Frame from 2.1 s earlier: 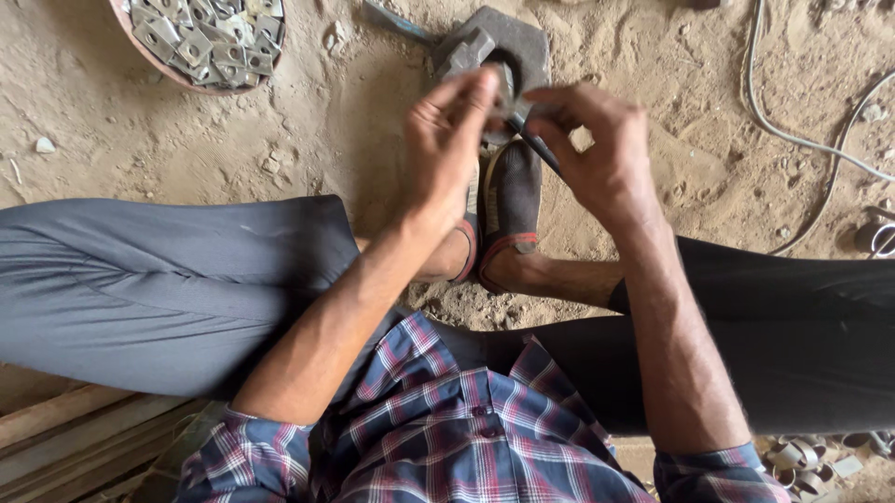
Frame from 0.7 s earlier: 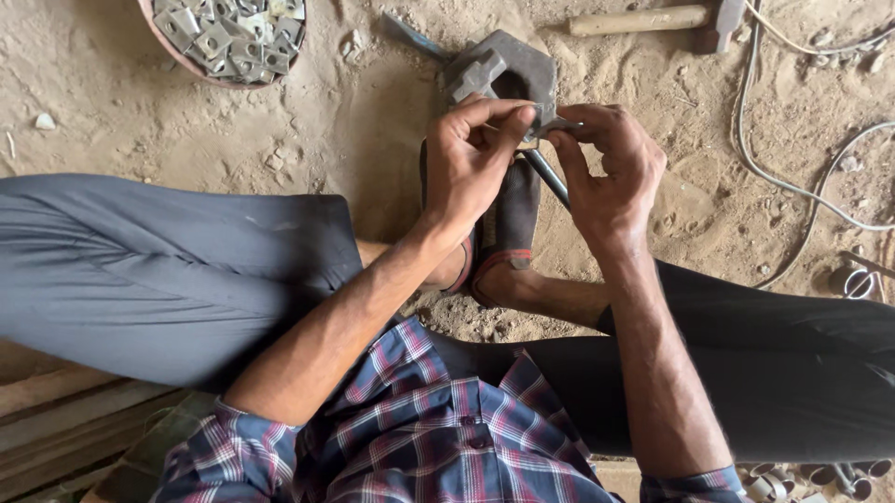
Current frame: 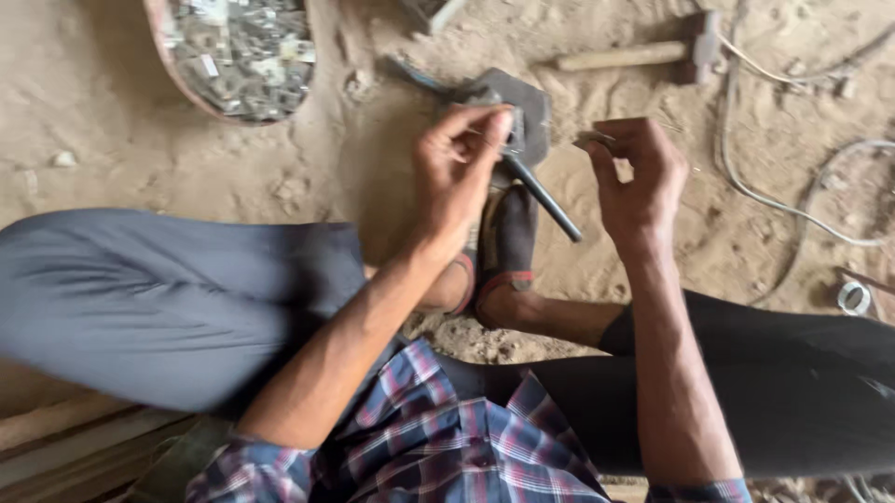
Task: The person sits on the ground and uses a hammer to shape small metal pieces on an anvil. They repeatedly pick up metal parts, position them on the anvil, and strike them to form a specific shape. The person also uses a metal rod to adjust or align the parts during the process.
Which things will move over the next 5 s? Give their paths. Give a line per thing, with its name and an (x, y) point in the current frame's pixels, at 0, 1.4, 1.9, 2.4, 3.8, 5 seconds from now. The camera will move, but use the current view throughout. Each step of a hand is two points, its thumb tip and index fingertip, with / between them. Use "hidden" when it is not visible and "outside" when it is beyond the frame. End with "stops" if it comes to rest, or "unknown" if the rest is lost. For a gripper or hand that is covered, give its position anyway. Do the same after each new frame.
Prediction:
small square metal plate with hole: (513, 129) (530, 133) (535, 151) (529, 163) (543, 169) (540, 173)
flat metal bracket with hole: (592, 138) (539, 154) (556, 141) (545, 176) (562, 164) (556, 163)
left hand: (509, 119)/(514, 113) (525, 126)/(535, 121) (536, 136)/(536, 132) (528, 158)/(536, 158) (537, 180)/(546, 158) (543, 176)/(547, 162)
right hand: (593, 144)/(601, 130) (554, 156)/(559, 145) (561, 151)/(565, 132) (551, 187)/(552, 159) (562, 179)/(565, 147) (555, 176)/(555, 145)

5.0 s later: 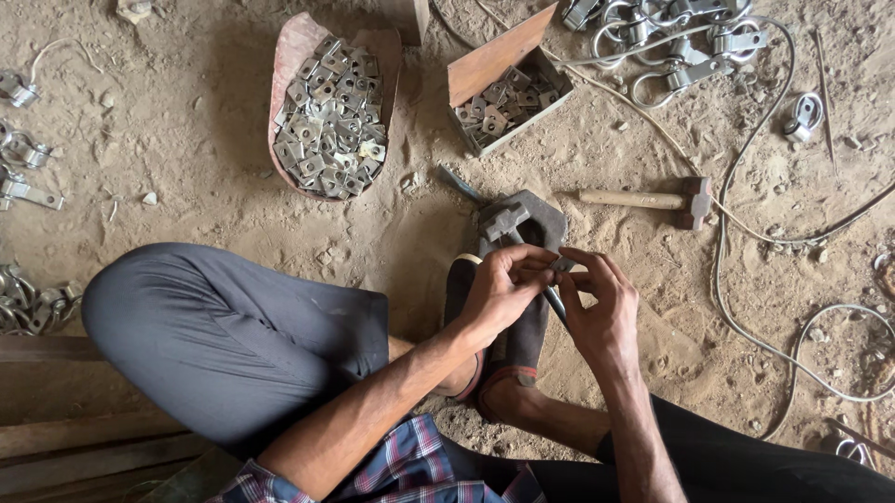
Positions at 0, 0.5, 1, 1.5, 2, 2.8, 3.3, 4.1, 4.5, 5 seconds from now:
flat metal bracket with hole: (565, 265) (575, 271) (570, 274) (578, 281) (562, 289) (564, 287) (553, 287) (556, 282) (546, 285) (552, 289)
right hand: (562, 276)/(565, 251) (580, 276)/(581, 256) (577, 280)/(578, 259) (583, 283)/(571, 262) (568, 293)/(575, 285) (567, 293)/(579, 291) (557, 292)/(567, 285) (563, 286)/(569, 278) (555, 286)/(562, 280) (568, 286)/(570, 283)

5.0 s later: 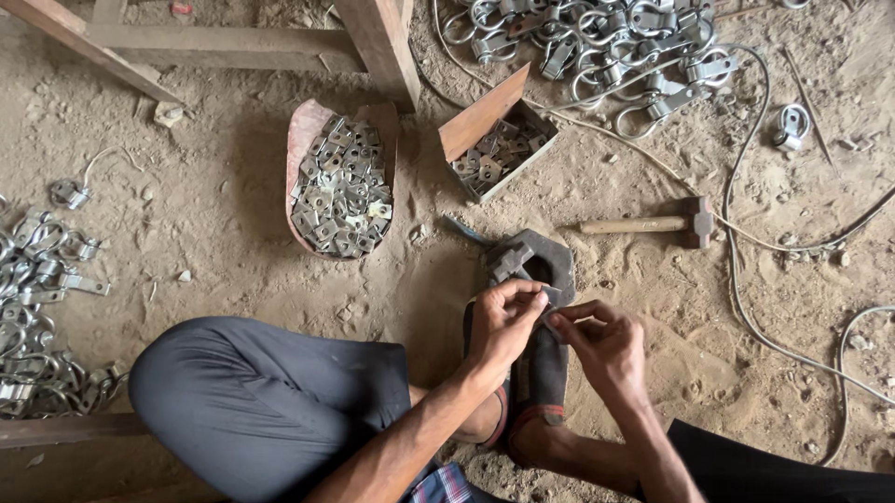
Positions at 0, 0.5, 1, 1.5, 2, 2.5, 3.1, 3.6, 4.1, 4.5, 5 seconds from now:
small square metal plate with hole: (550, 296) (546, 288) (545, 290) (540, 287) (547, 297) (553, 306) hidden hidden hidden (563, 320) (559, 322)
flat metal bracket with hole: (551, 320) (573, 306) (548, 314) (596, 312) (598, 319) (600, 324) hidden hidden hidden (611, 327) (601, 329)
left hand: (545, 294)/(547, 292) (541, 289)/(542, 284) (540, 290)/(540, 286) (532, 288)/(534, 280) (555, 306)/(546, 279) (559, 318)/(546, 294) outside/(511, 339) outside/(505, 355) (508, 491)/(562, 342) (552, 331)/(554, 298) (564, 333)/(561, 318)
right hand: (566, 315)/(568, 312) (578, 306)/(583, 300) (558, 311)/(563, 307) (598, 305)/(599, 292) (605, 302)/(589, 298) (573, 309)/(580, 316) (559, 315)/(568, 323) (523, 337)/(536, 342) (545, 325)/(557, 330) (577, 320)/(580, 322) (577, 315)/(569, 312)

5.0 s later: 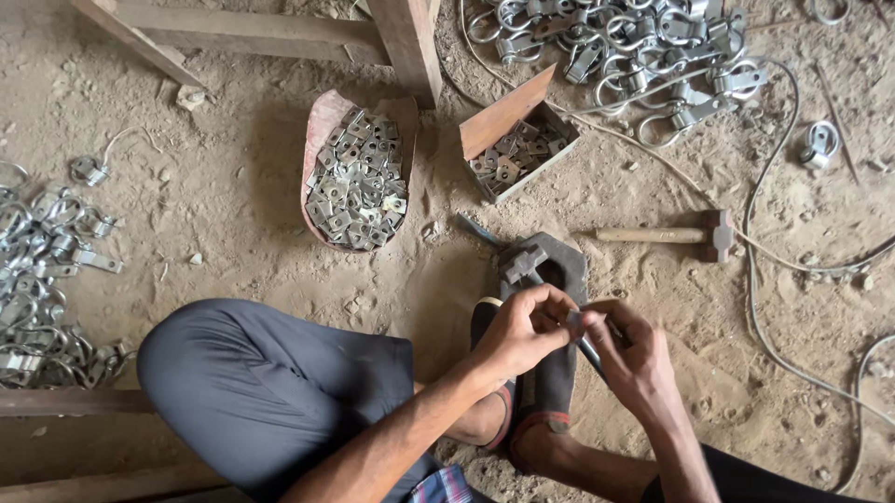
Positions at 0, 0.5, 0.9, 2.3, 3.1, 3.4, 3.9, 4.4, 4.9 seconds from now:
small square metal plate with hole: (575, 321) (569, 306) (552, 298) (512, 193) hidden hidden hidden hidden hidden
flat metal bracket with hole: (617, 331) (591, 310) (596, 314) (602, 310) (568, 305) (541, 292) (532, 291) (529, 317) (528, 352)
left hand: (579, 333)/(577, 317) (560, 306)/(564, 299) (545, 294)/(549, 285) (472, 220)/(481, 212) (564, 311)/(566, 299) (552, 296)/(552, 292) (536, 293)/(539, 286) (516, 282)/(525, 306) (536, 318)/(532, 336)
right hand: (593, 315)/(586, 312) (587, 317)/(590, 290) (584, 316)/(586, 297) (599, 314)/(600, 299) (582, 313)/(584, 286) (571, 325)/(629, 269) (630, 343)/(631, 332) (490, 433)/(505, 350) (468, 477)/(517, 390)

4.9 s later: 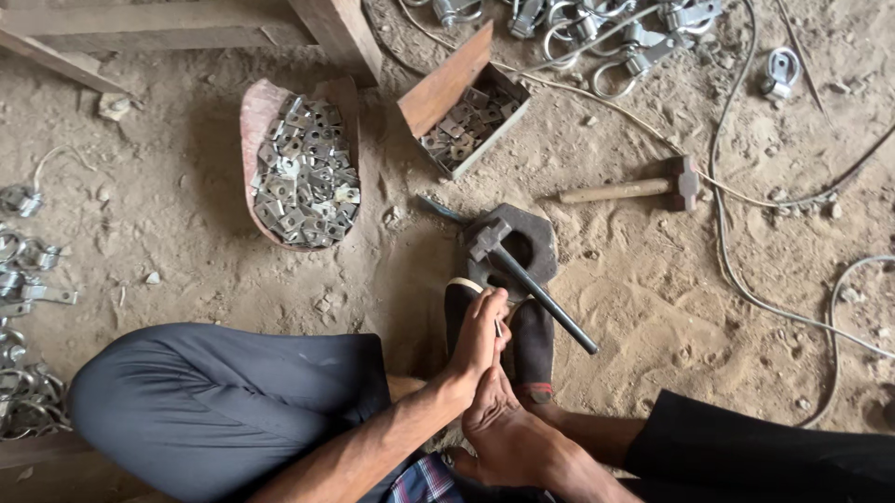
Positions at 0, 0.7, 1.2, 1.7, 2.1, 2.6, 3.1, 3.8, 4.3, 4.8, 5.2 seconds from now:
ball-peen hammer with metal handle: (533, 289) (533, 289) (533, 289) (533, 289) (506, 287) (546, 290) (552, 275) (543, 262) (528, 260) stops
flat metal bracket with hole: (498, 327) (508, 316) (508, 317) (467, 267) (471, 257) (469, 244) (486, 239) (489, 230) stops
left hand: (502, 292)/(500, 310) (456, 280)/(499, 309) (461, 285)/(504, 308) (473, 271)/(469, 252) (469, 257)/(471, 253) (468, 242)/(462, 233) (498, 250)/(478, 224) (499, 240)/(482, 216) stops
right hand: (453, 458)/(490, 368) (526, 352)/(443, 314) (533, 356)/(457, 319) (544, 295)/(557, 272) (534, 321)/(544, 292) (555, 315)/(557, 302) (559, 308)/(561, 293) (556, 294)/(562, 311) (544, 287)/(551, 301) (546, 284)/(550, 298) (550, 283)/(553, 294)

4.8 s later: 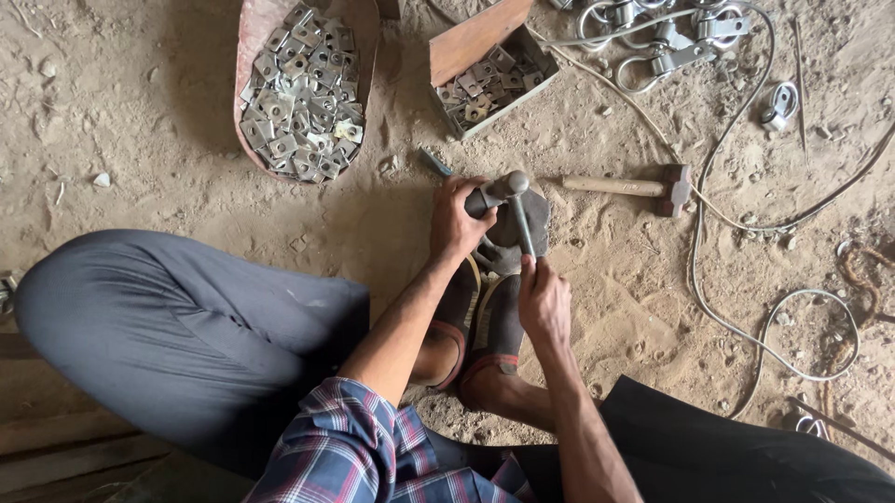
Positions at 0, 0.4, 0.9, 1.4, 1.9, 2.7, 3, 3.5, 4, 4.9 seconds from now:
ball-peen hammer with metal handle: (523, 225) (524, 227) (518, 227) (527, 229) (516, 235) (506, 237) (506, 236) (516, 232) (519, 231) (534, 232)
right hand: (527, 261)/(527, 275) (532, 260)/(531, 272) (530, 262)/(529, 269) (529, 261)/(528, 280) (519, 268)/(522, 280) (510, 268)/(519, 276) (515, 269)/(521, 278) (523, 267)/(524, 277) (524, 264)/(520, 280) (533, 262)/(534, 279)

